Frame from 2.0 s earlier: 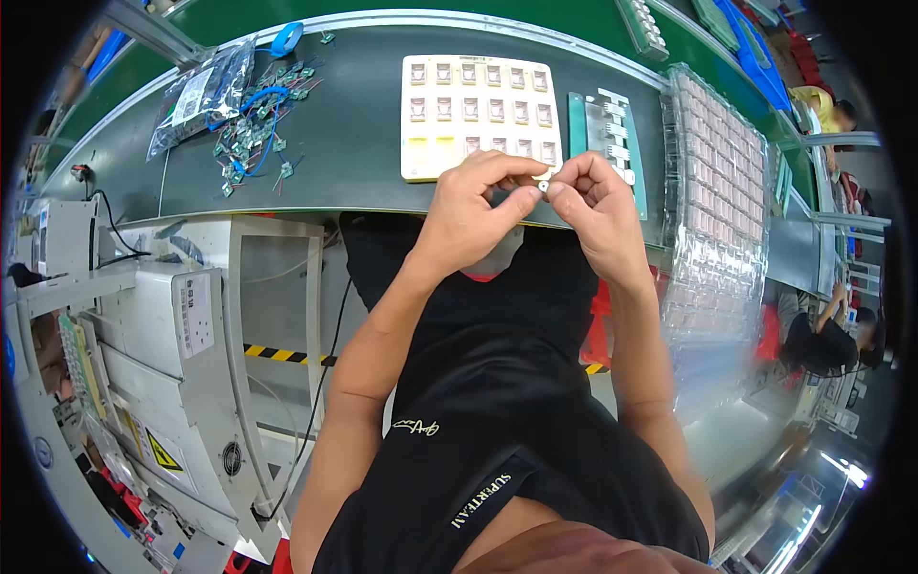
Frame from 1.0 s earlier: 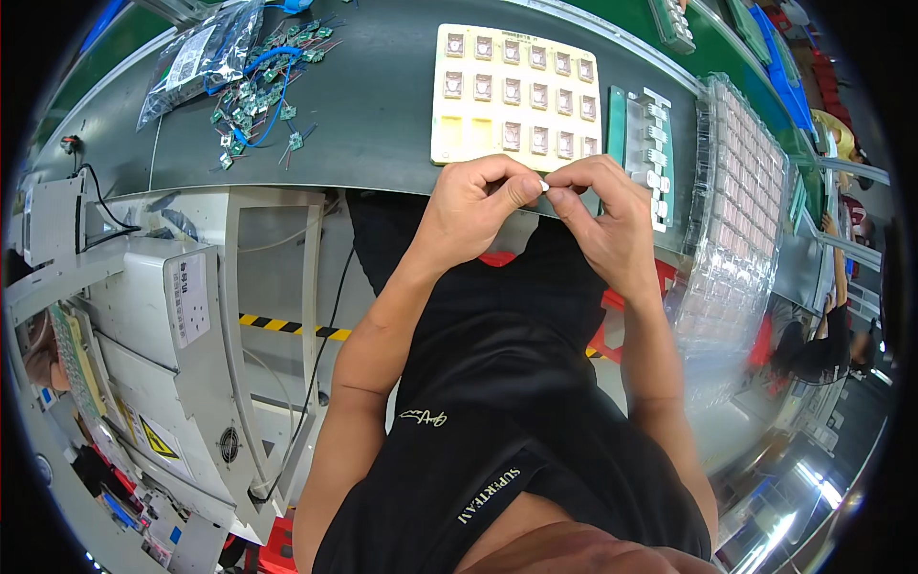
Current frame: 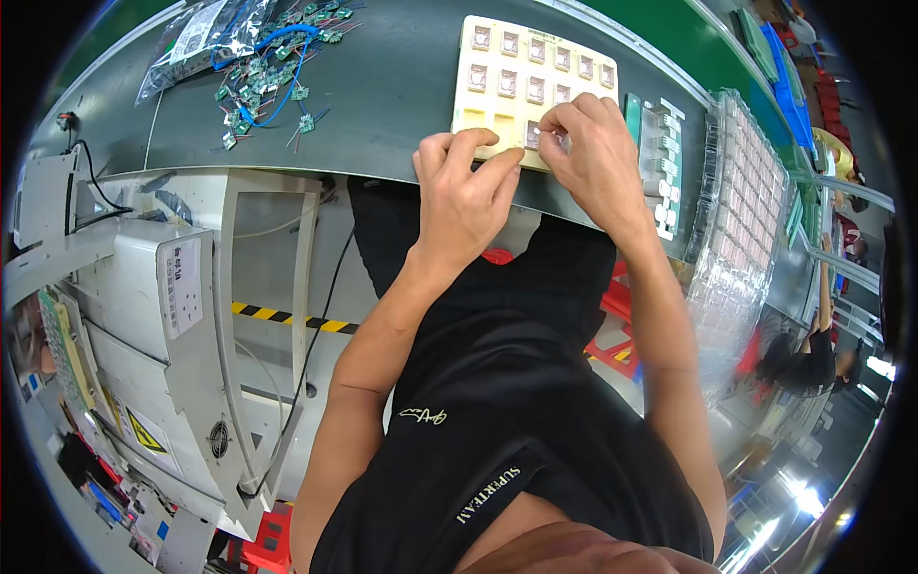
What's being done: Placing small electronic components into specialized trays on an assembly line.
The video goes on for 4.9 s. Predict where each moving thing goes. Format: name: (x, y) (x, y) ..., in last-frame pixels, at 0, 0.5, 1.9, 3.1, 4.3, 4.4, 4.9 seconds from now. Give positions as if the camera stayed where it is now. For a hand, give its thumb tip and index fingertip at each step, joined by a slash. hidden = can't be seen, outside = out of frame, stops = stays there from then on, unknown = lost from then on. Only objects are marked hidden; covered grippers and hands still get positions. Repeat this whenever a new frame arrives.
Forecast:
left hand: (508, 166)/(518, 153) (512, 172)/(527, 154) (514, 169)/(527, 153) (653, 188)/(640, 172) (457, 108)/(462, 99) (452, 107)/(460, 97) (441, 115)/(448, 95)
right hand: (551, 135)/(553, 129) (545, 134)/(549, 129) (560, 153)/(545, 135) (661, 185)/(654, 184) (497, 108)/(503, 102) (496, 109)/(504, 103) (673, 183)/(682, 175)

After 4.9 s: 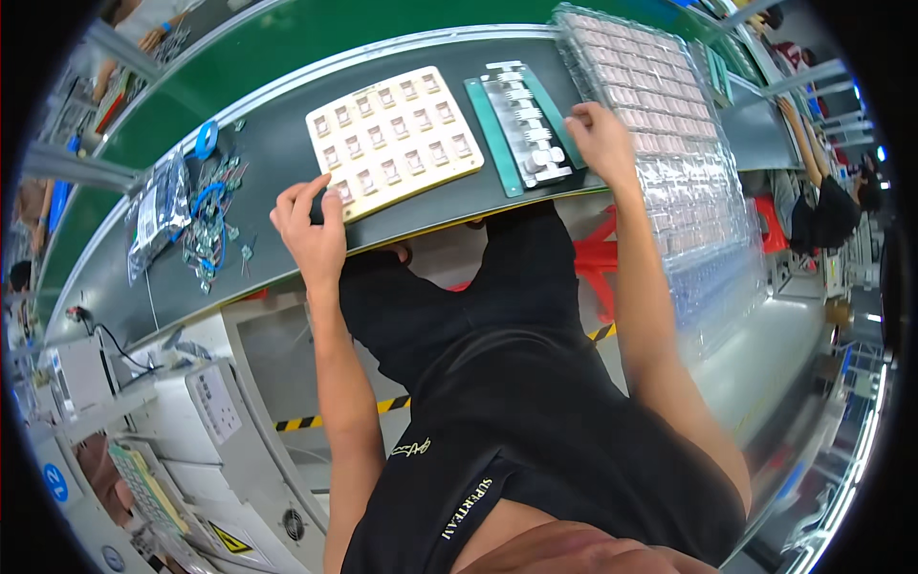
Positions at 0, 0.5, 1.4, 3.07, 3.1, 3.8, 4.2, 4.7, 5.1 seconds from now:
slotted metal fixture: (526, 126) (526, 126) (526, 126) (685, 29) (695, 34) (550, 59) (511, 90) (519, 85) (522, 87)
narrow green strip: (493, 136) (493, 136) (479, 96) (684, 23) (696, 28) (554, 47) (522, 82) (565, 79) (547, 82)
narrow green strip: (554, 115) (589, 81) (524, 97) (731, 28) (738, 33) (588, 27) (531, 67) (573, 68) (569, 68)
left hand: (328, 196)/(324, 180) (516, 212)/(513, 183) (531, 193)/(527, 166) (249, 243)/(245, 230) (252, 242)/(248, 230) (327, 215)/(318, 199) (533, 151)/(531, 136) (548, 127)/(543, 118) (517, 116)/(519, 112)
right hand: (560, 121)/(567, 108) (575, 126)/(580, 114) (522, 146)/(511, 121) (687, 63)/(696, 49) (701, 60)/(712, 49) (578, 80)/(584, 60) (531, 106)/(547, 90) (567, 104)/(576, 97) (554, 113)/(560, 104)

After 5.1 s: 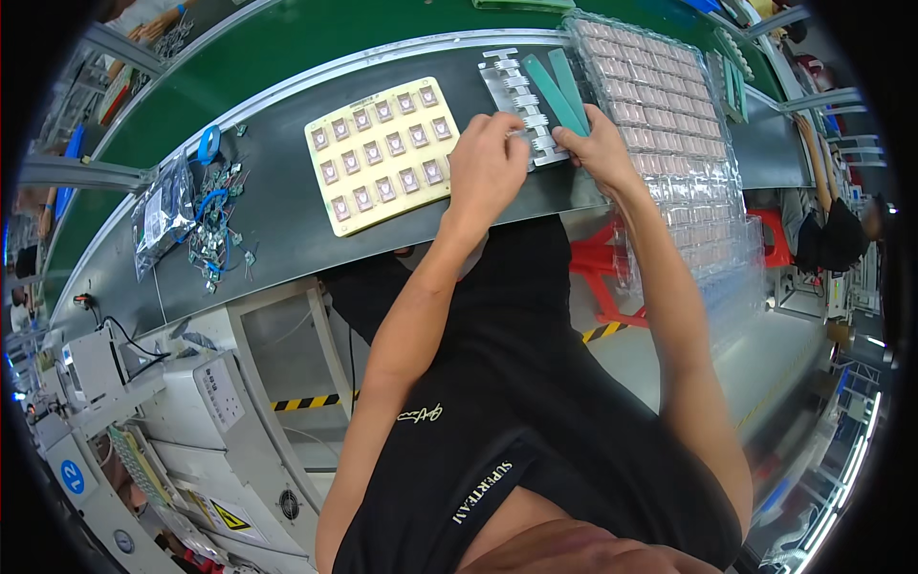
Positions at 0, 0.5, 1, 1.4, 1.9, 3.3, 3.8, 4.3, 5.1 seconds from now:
slotted metal fixture: (519, 108) (511, 108) (507, 99) (508, 95) (679, 21) hidden hidden hidden hidden
narrow green strip: (551, 95) (508, 76) (517, 83) (511, 81) (692, 14) hidden hidden hidden hidden
narrow green strip: (569, 90) (532, 64) (524, 81) (518, 81) (698, 17) hidden hidden hidden hidden
small pink component: hidden hidden (451, 166) (414, 186) (345, 171) (275, 108) (281, 112) (266, 219) (286, 283)
small pink component: hidden hidden (438, 198) (408, 213) (348, 206) hidden hidden (276, 242) (305, 300)
green plate with rectangular holes: hidden hidden hidden hidden hidden outside outside outside (356, 46)
green plate with rectangular holes: hidden hidden hidden hidden hidden hidden hidden outside (362, 62)
left hand: (514, 136)/(516, 130) (527, 138)/(539, 145) (427, 161)/(445, 169) (393, 176)/(412, 182) (328, 173)/(345, 174) (268, 69)/(281, 91) (275, 75)/(292, 94) (244, 214)/(274, 202) (275, 284)/(291, 275)
right hand: (554, 130)/(562, 118) (541, 122)/(538, 98) (529, 119)/(538, 88) (521, 122)/(525, 87) (691, 42)/(699, 21) outside outside outside outside

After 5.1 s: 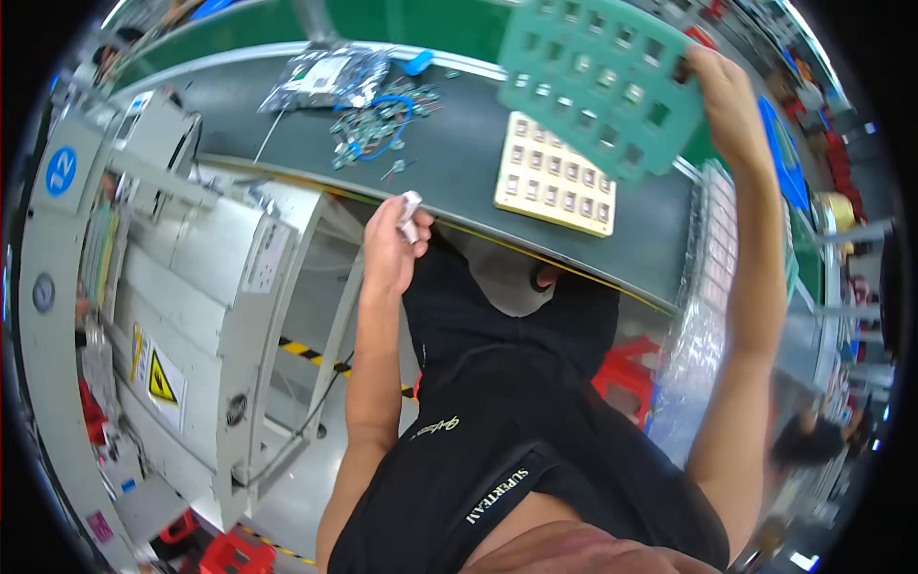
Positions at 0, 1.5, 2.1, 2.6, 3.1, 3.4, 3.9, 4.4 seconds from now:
small pink component: (410, 202) (467, 134) (468, 145) (448, 136) (469, 135) (487, 134) hidden hidden
small pink component: (409, 230) (456, 161) hidden hidden (479, 124) (444, 84) hidden hidden
green plate with rectangular holes: (602, 80) (664, 198) (678, 149) (608, 171) (592, 146) (598, 84) (563, 137) (550, 144)
green plate with rectangular holes: (597, 92) (650, 224) stops
clear blister trays of pink parts: (713, 280) (713, 280) (713, 280) (713, 280) (713, 280) (713, 280) (713, 280) (714, 301)
left hand: (394, 198)/(411, 202) (454, 134)/(465, 139) (455, 138)/(452, 140) (437, 126)/(431, 124) (516, 123)/(510, 122) (475, 50)/(486, 53) (467, 95)/(468, 82) (473, 124)/(470, 114)
right hand: (696, 51)/(687, 73) (653, 227)/(662, 222) (759, 161)/(749, 159) (689, 156)/(675, 154) (681, 122)/(662, 118) (689, 120)/(674, 103) (742, 277)/(745, 265) (724, 415)/(710, 406)

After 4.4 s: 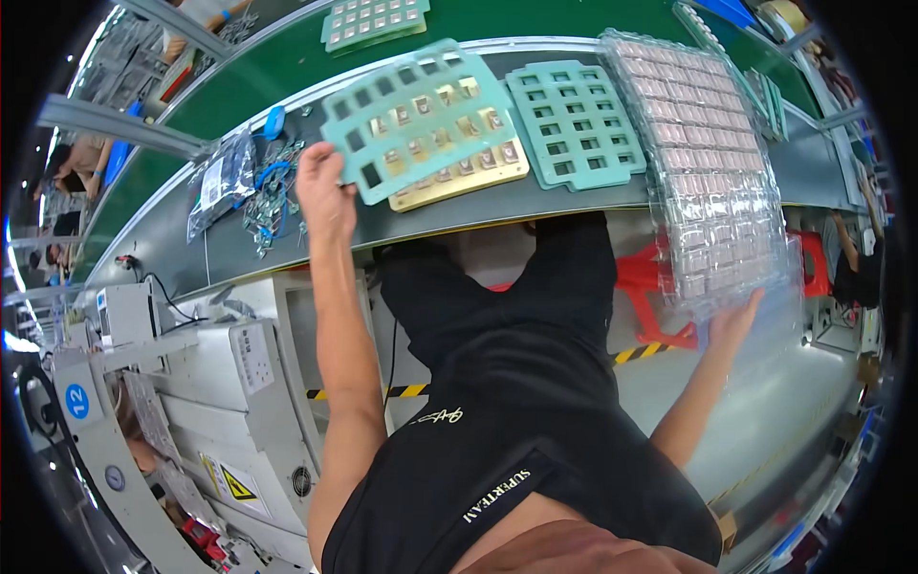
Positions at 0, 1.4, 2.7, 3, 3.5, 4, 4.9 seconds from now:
green plate with rectangular holes: (419, 119) (311, 61) stops
clear blister trays of pink parts: (703, 165) (687, 178) (698, 180) (694, 180) (690, 186) (697, 190) (689, 191)
left hand: (336, 152)/(329, 146) (623, 29)/(595, 43) (659, 62)/(640, 71) (659, 71)/(645, 80) (666, 86)/(649, 82) (660, 88)/(642, 79) (530, 50)/(541, 73)
right hand: (761, 290)/(746, 282) (729, 294)/(724, 291) (729, 306)/(729, 295) (729, 312)/(723, 297) (729, 330)/(724, 319) (736, 326)/(725, 312) (742, 323)/(723, 306)

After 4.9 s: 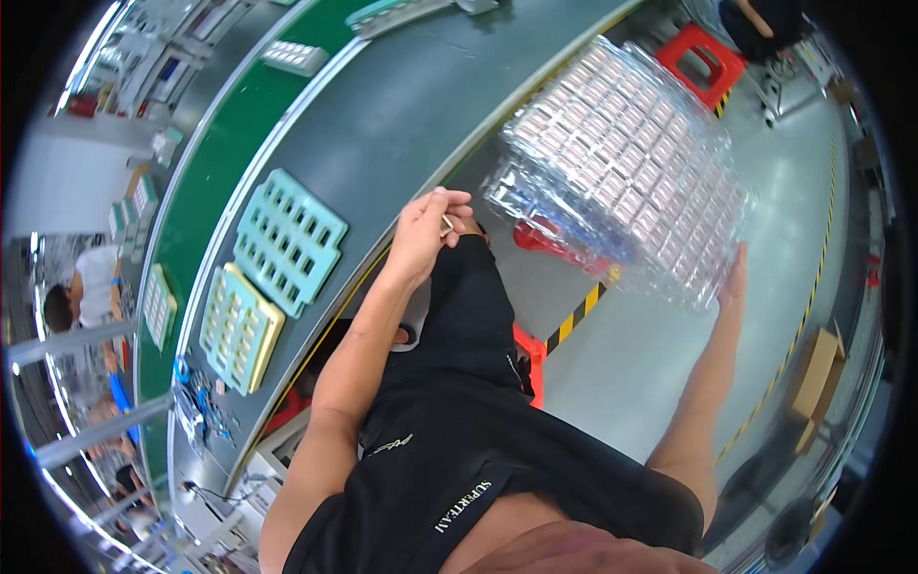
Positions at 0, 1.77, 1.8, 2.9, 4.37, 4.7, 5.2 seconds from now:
small pink component: (446, 225) (323, 295) (324, 293) (287, 302) hidden hidden hidden
green plate with rectangular holes: (234, 327) (234, 327) (234, 327) (234, 327) (248, 324) (253, 325) (259, 322)
clear blister trays of pink parts: (631, 165) (617, 150) stops
left hand: (445, 185)/(468, 197) (312, 281)/(341, 277) (313, 279)/(341, 275) (267, 300)/(269, 269) (226, 366)/(226, 357) (232, 366)/(232, 358) (238, 365)/(238, 358)
right hand: (747, 244)/(721, 237) outside outside (310, 242)/(280, 230) (270, 272)/(283, 269) (274, 274)/(286, 271) (282, 274)/(295, 268)

